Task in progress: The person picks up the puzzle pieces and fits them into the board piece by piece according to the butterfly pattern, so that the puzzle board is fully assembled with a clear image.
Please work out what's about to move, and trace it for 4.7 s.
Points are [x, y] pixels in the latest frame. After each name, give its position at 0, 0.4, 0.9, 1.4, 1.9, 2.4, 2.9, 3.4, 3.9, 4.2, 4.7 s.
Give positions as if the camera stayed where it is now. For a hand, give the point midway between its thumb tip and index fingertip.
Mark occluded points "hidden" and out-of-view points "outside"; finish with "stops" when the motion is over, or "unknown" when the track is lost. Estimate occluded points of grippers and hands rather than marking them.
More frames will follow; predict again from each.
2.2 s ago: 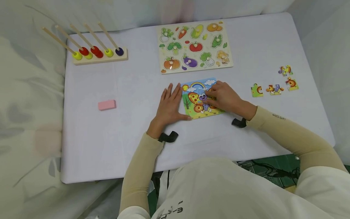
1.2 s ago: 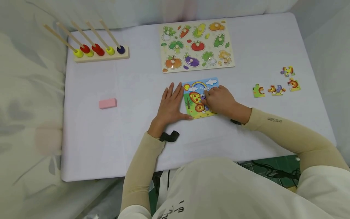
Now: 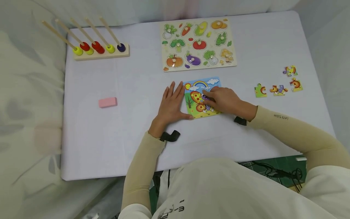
yellow upper wing puzzle piece: [290, 71] [290, 71] [290, 71] [290, 71] [292, 70] [288, 72] [288, 70] [264, 66] [219, 93] stops
right hand: [200, 98] [200, 97] [237, 71] [298, 69] [293, 71] [291, 71] [287, 73] [262, 65] [217, 93] [215, 95] [212, 95]

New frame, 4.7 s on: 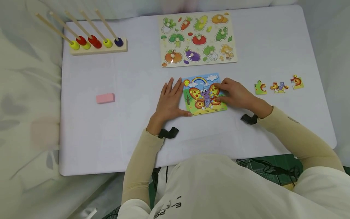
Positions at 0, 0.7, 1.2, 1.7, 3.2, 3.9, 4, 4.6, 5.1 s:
green corner puzzle piece: [260, 88] [260, 88] [262, 88] [263, 88] [232, 108] [218, 164] [218, 164] [199, 107] [198, 105]
right hand: [212, 93] [214, 92] [236, 83] [261, 88] [228, 105] [217, 163] [217, 163] [199, 110] [196, 107]

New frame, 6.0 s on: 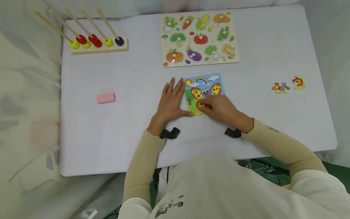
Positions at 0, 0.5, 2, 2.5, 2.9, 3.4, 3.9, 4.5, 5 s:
purple butterfly body puzzle piece: [281, 88] [281, 88] [283, 86] [278, 84] [250, 86] [209, 102] [209, 103] stops
right hand: [196, 106] [197, 106] [280, 84] [277, 85] [252, 81] [211, 100] [207, 102] [205, 103] [206, 105]

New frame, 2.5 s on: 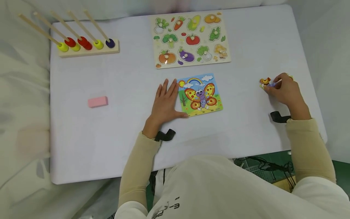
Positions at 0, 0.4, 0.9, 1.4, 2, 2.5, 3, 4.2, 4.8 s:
purple butterfly body puzzle piece: [269, 83] [242, 86] [203, 102] [202, 103] stops
right hand: [268, 84] [244, 81] [204, 101] [201, 102] [199, 104] [199, 105] [198, 105] [287, 78] [282, 78]

